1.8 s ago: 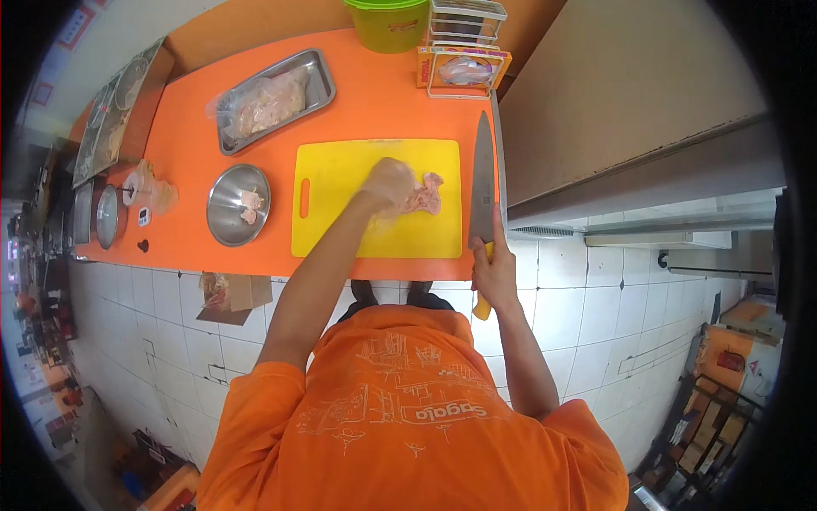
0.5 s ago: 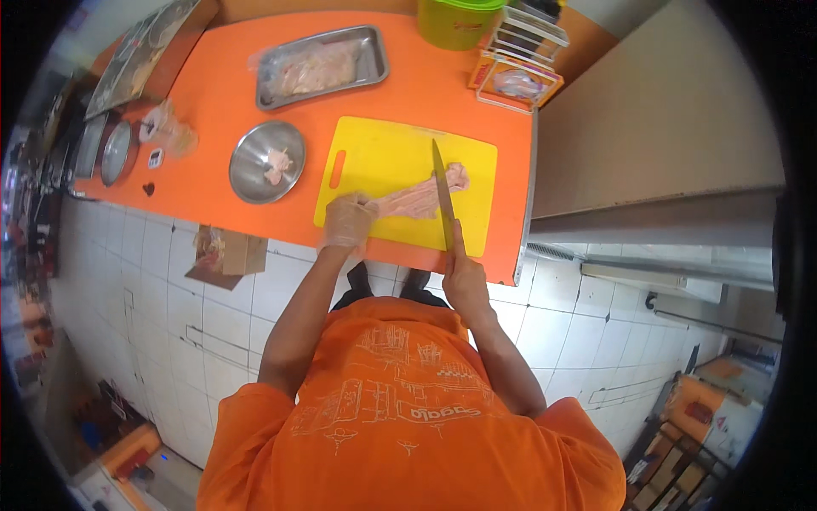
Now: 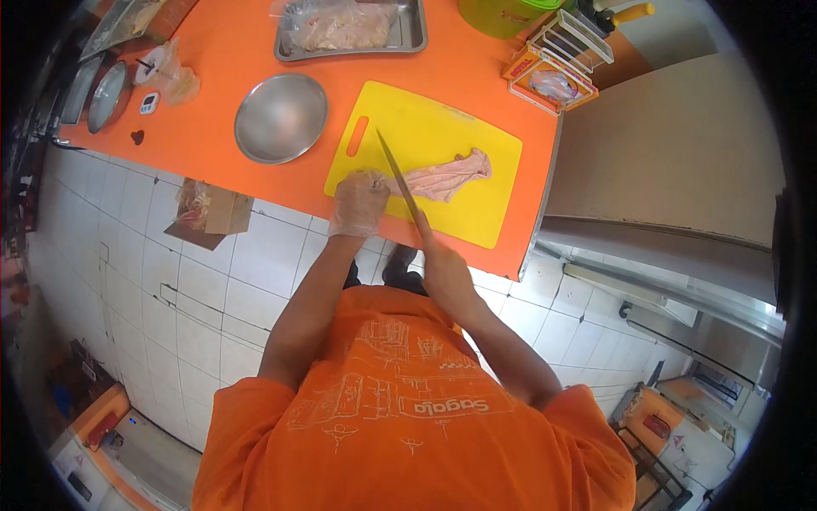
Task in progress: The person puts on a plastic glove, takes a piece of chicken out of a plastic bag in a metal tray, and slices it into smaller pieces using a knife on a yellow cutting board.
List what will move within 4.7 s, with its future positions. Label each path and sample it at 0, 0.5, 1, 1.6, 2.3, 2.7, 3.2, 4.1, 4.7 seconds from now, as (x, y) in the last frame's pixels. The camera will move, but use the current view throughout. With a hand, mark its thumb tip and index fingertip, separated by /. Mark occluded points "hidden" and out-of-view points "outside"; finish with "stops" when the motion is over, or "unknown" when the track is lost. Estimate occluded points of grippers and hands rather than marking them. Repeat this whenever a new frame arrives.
large knife with yellow handle: (412, 206) (408, 181) (454, 240) (441, 206) (498, 188) (526, 201) (492, 195) (413, 178) (412, 166)
raw chicken strip: (442, 179) (453, 176) (453, 176) (459, 171) (463, 172) (480, 169) (458, 177) (440, 177) (448, 178)
left hand: (384, 184)/(381, 185) (364, 169)/(369, 168) (416, 179)/(415, 178) (410, 170)/(399, 165) (413, 150)/(419, 143) (475, 176)/(475, 172) (439, 170)/(436, 154) (401, 187)/(398, 183) (387, 182)/(388, 180)
right hand: (434, 263)/(430, 215) (421, 216)/(419, 168) (468, 285)/(465, 239) (456, 254)/(457, 210) (494, 222)/(511, 183) (518, 229)/(539, 197) (490, 227)/(506, 185) (428, 231)/(425, 182) (423, 214)/(418, 161)

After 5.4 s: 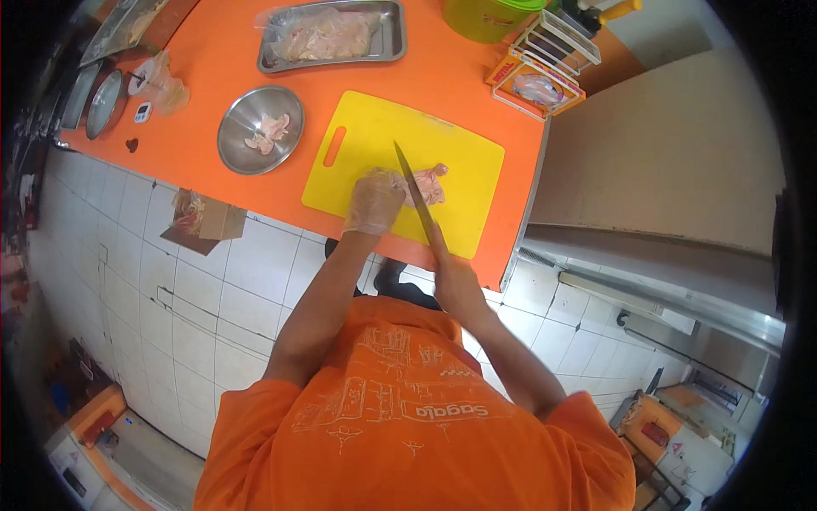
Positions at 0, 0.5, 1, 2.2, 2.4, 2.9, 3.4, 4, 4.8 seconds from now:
large knife with yellow handle: (424, 215) (408, 179) (432, 211) (441, 218) (446, 217) (384, 181) (393, 207) (417, 188) (438, 216)
raw chicken strip: (428, 187) (425, 185) (438, 186) (407, 192) (403, 188) (410, 189) (411, 192) (424, 194) (417, 191)
left hand: (396, 187)/(395, 186) (394, 178)/(395, 181) (288, 123)/(289, 121) (385, 180)/(376, 179) (361, 184)/(351, 177) (377, 186)/(376, 184) (372, 195)/(372, 193) (410, 187)/(411, 192) (360, 175)/(353, 175)
right hand: (440, 274)/(439, 221) (425, 228)/(420, 177) (440, 251)/(449, 210) (438, 258)/(452, 218) (449, 265)/(459, 218) (395, 229)/(398, 183) (409, 259)/(406, 212) (425, 248)/(430, 198) (444, 247)/(454, 204)

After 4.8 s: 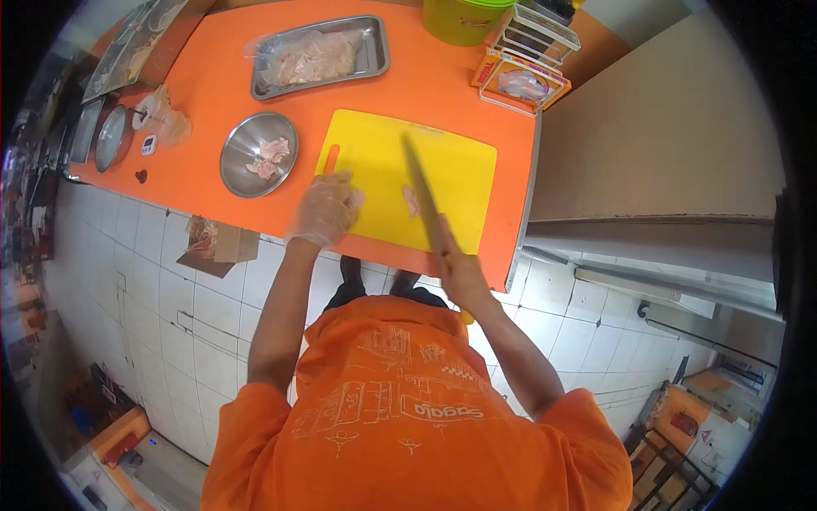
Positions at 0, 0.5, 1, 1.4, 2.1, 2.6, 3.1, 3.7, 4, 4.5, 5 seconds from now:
large knife with yellow handle: (433, 222) (480, 191) (437, 167) (403, 157) (390, 163) (405, 167) (400, 168) (387, 177) (386, 186) (379, 188) (419, 191)
raw chicken strip: hidden hidden hidden hidden hidden (284, 58) (270, 35) (276, 7) (284, 60) (282, 52) (274, 24)
clear plastic bag of chicken: (313, 60) (313, 60) (313, 60) (313, 60) (313, 60) (311, 58) (294, 53) (292, 50) (302, 58) (314, 59) (316, 55)
left hand: (354, 191)/(347, 192) (419, 198)/(415, 193) (258, 145)/(257, 141) (290, 67)/(288, 66) (306, 70)/(306, 70) (277, 50)/(283, 48) (252, 5)/outside outside (255, 9)/(255, 7) (281, 63)/(281, 60) (278, 28)/(275, 33)
right hand: (442, 253)/(447, 209) (478, 221)/(498, 180) (439, 203)/(453, 157) (401, 201)/(421, 156) (385, 205)/(406, 162) (397, 208)/(424, 167) (394, 213)/(417, 167) (389, 221)/(406, 171) (389, 228)/(405, 178) (385, 231)/(395, 181) (416, 231)/(437, 185)

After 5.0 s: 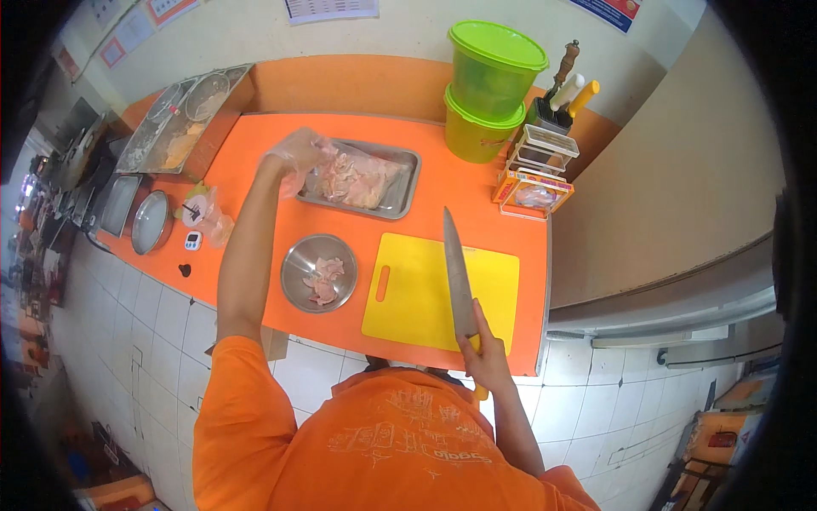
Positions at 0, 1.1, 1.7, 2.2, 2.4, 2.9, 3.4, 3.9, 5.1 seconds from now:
large knife with yellow handle: (462, 304) (488, 332) (420, 316) (429, 329) (421, 308) (475, 363) (447, 310) (489, 305) (503, 330)
raw chicken strip: (325, 149) (444, 312) (457, 311) (455, 312) (457, 310) (465, 314) (473, 316) (473, 316) (430, 325)
left hand: (330, 154)/(325, 157) (392, 319)/(391, 318) (412, 322)/(412, 319) (411, 321)/(409, 320) (403, 309)/(403, 307) (432, 315)/(431, 316) (390, 275)/(386, 281) (386, 252)/(388, 249) (423, 313)/(422, 319)
right hand: (462, 337)/(477, 298) (490, 362)/(490, 333) (438, 350)/(430, 316) (451, 368)/(443, 334) (438, 341)/(431, 306) (494, 396)/(483, 358) (457, 336)/(449, 299) (487, 330)/(495, 293) (507, 350)/(511, 318)

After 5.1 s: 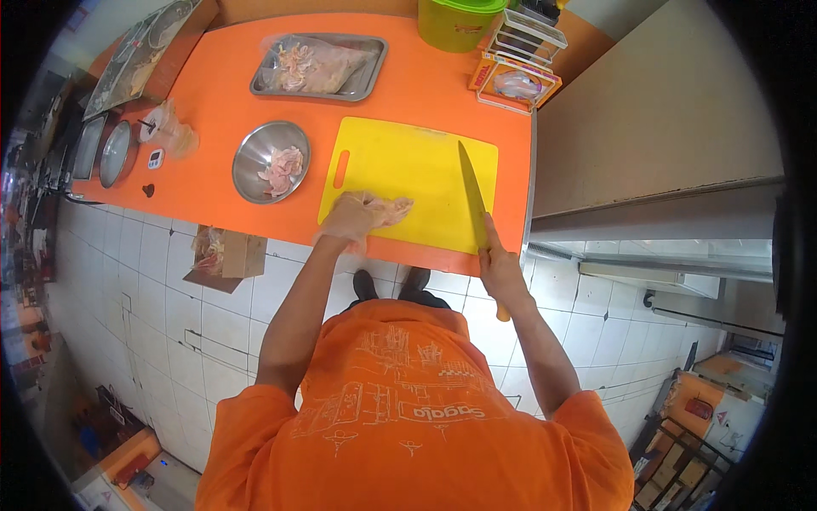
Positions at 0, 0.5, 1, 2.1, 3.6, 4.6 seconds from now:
large knife with yellow handle: (480, 225) (501, 205) (453, 225) (441, 228) (404, 221) (420, 215)
raw chicken strip: (391, 210) (446, 182) (416, 205) (398, 206) (404, 198) (416, 192)
left hand: (386, 199)/(385, 206) (434, 188)/(447, 184) (387, 224)/(396, 220) (367, 207)/(364, 204) (373, 200)/(370, 191) (366, 198)/(364, 199)
right hand: (485, 249)/(490, 211) (496, 239)/(515, 198) (463, 258)/(465, 220) (449, 259)/(455, 225) (422, 250)/(411, 211) (437, 251)/(425, 209)

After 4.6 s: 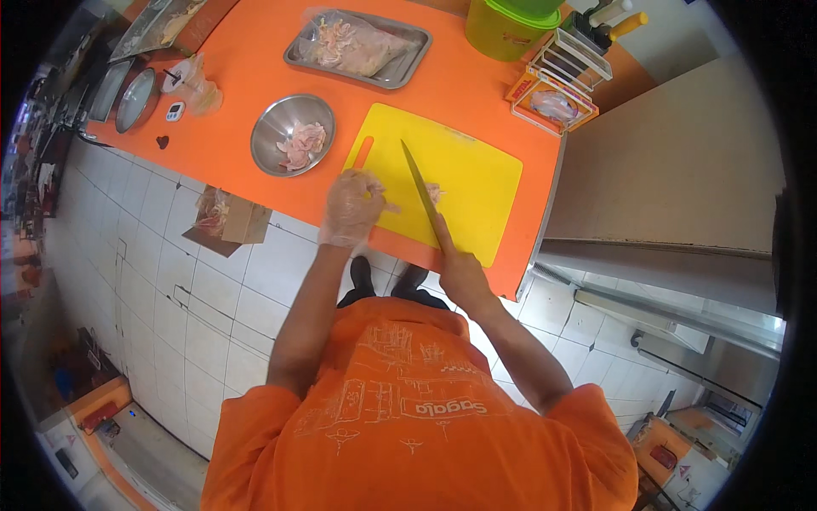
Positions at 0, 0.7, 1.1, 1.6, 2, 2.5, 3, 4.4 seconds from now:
large knife with yellow handle: (433, 217) (435, 225) (510, 217) (483, 224) (460, 232) (446, 235) (438, 215) (478, 214)
left hand: (382, 190)/(380, 190) (301, 138)/(305, 133) (440, 191)/(424, 191) (451, 190)/(449, 186) (447, 191)/(439, 195) (412, 208)/(397, 198) (405, 198)/(408, 193) (442, 190)/(432, 195)
right hand: (443, 255)/(439, 212) (449, 259)/(454, 220) (500, 242)/(527, 211) (478, 257)/(499, 220) (463, 263)/(480, 225) (457, 276)/(461, 235) (445, 251)/(452, 211) (479, 244)/(489, 205)

